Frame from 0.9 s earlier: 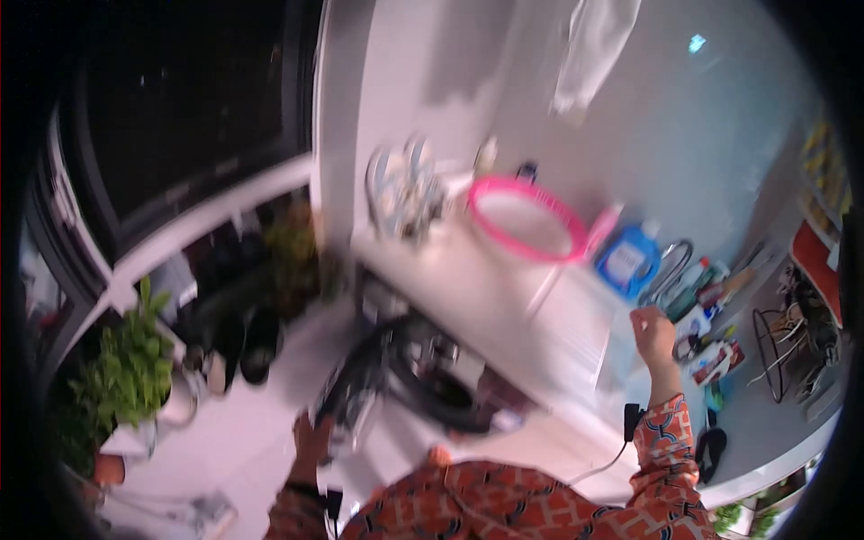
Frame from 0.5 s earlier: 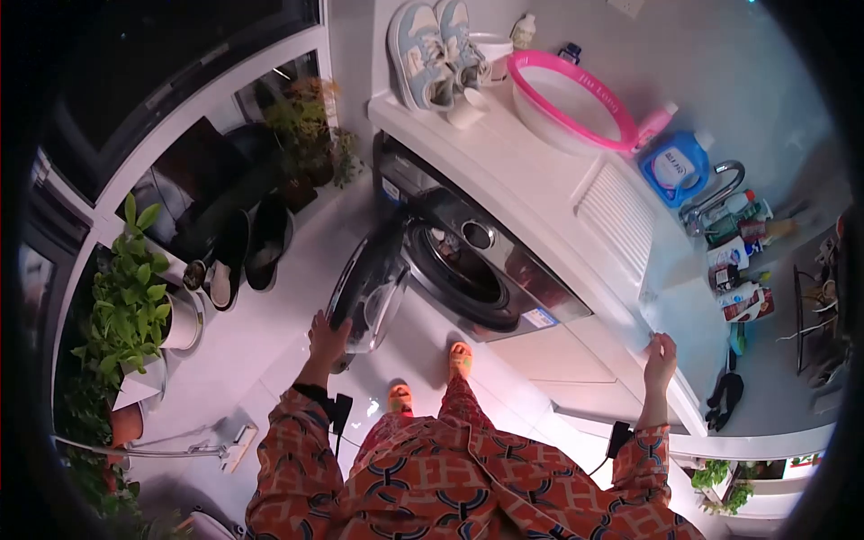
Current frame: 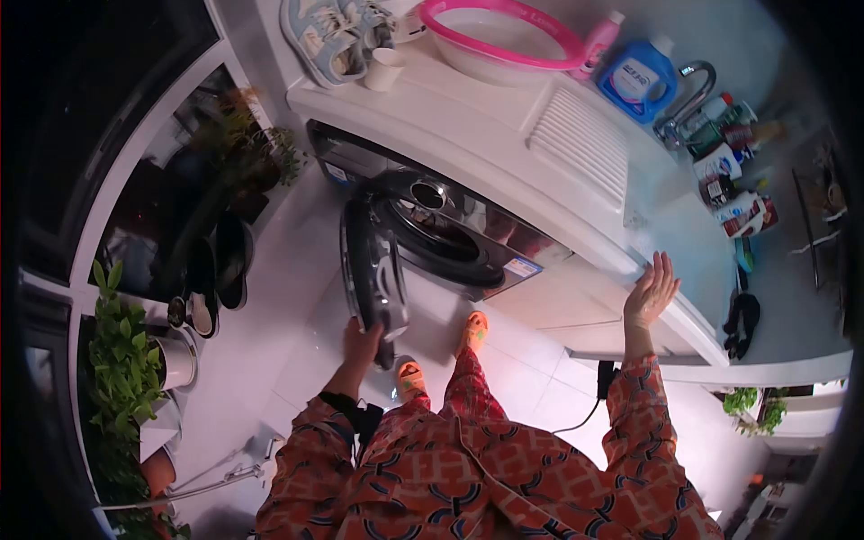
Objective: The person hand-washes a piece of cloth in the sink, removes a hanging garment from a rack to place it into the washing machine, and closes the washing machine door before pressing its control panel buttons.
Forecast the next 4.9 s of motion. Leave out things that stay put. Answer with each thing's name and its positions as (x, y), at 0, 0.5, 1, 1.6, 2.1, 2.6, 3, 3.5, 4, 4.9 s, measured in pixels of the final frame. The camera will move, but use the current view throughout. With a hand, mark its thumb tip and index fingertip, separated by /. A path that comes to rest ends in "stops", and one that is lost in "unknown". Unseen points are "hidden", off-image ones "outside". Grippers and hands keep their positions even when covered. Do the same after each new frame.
round dark washing machine door: (373, 267) (418, 252) (426, 243) stops
left hand: (381, 324)/(367, 319) (362, 339)/(359, 333) (324, 389)/(325, 389) (330, 382)/(329, 384) (327, 377)/(326, 380) (307, 341)/(317, 341) unknown
right hand: (651, 270)/(657, 253) (652, 270)/(659, 254) (607, 293)/(610, 285) (551, 268)/(561, 267) (552, 255)/(563, 267) (554, 257)/(564, 259) (554, 258)/(565, 261) (554, 256)/(564, 260) (592, 258)/(589, 262) (651, 251)/(649, 255)

